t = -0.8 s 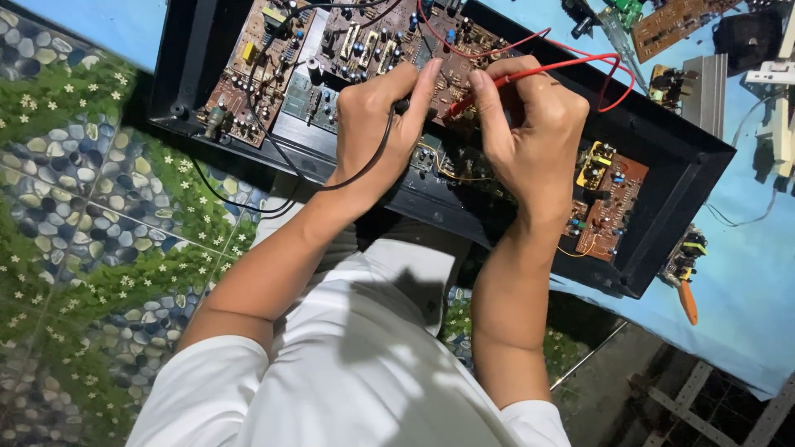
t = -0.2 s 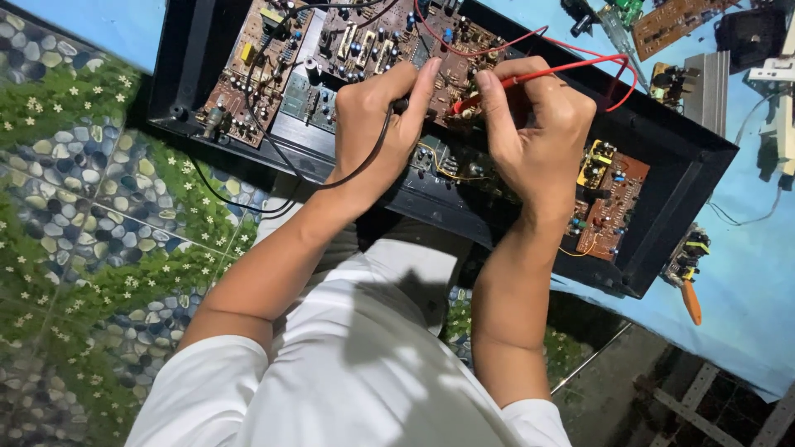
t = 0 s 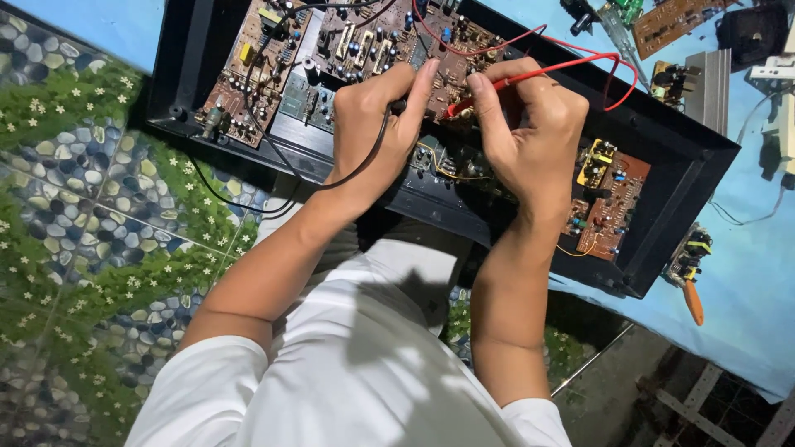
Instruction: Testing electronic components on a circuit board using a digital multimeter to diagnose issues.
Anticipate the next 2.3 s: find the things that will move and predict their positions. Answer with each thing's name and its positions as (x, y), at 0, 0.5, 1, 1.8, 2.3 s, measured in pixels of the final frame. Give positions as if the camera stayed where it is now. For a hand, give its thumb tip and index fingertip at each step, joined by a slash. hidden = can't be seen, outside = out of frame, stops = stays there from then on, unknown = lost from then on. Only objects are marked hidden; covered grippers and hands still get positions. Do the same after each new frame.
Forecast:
red multimeter probe: (467, 103) (471, 101) (477, 87) (482, 76) (477, 73)
black multimeter probe: (399, 108) (398, 109) (399, 89) (404, 85) (406, 83)
left hand: (431, 72)/(410, 108) (429, 70)/(406, 108) (430, 46)/(409, 86) (432, 45)/(413, 84) (436, 46)/(419, 84)
right hand: (481, 78)/(490, 85) (485, 73)/(498, 91) (494, 57)/(501, 75) (502, 48)/(505, 61) (496, 50)/(499, 59)

